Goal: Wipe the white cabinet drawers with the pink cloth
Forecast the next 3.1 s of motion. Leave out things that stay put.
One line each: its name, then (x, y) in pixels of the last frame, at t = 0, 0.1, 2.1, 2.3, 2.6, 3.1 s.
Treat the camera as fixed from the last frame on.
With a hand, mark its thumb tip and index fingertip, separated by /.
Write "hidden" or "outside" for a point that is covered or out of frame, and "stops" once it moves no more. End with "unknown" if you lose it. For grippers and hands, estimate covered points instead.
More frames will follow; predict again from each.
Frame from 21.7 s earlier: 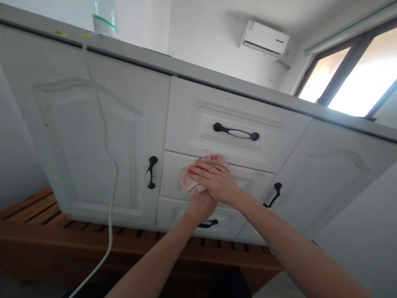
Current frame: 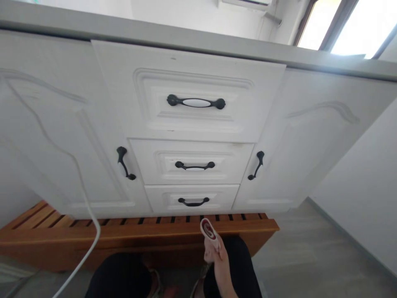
pink cloth with red print: (210, 238) (209, 254) hidden hidden hidden outside
right hand: (213, 245)/(211, 233) (214, 255)/(209, 245) unknown

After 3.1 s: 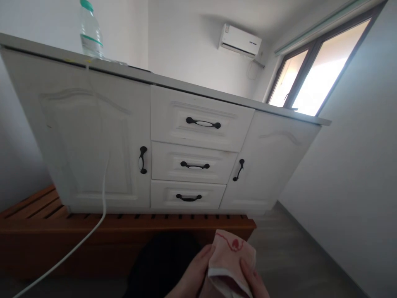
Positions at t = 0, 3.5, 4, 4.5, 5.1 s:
pink cloth with red print: (228, 265) hidden (255, 264) (217, 262) (240, 263)

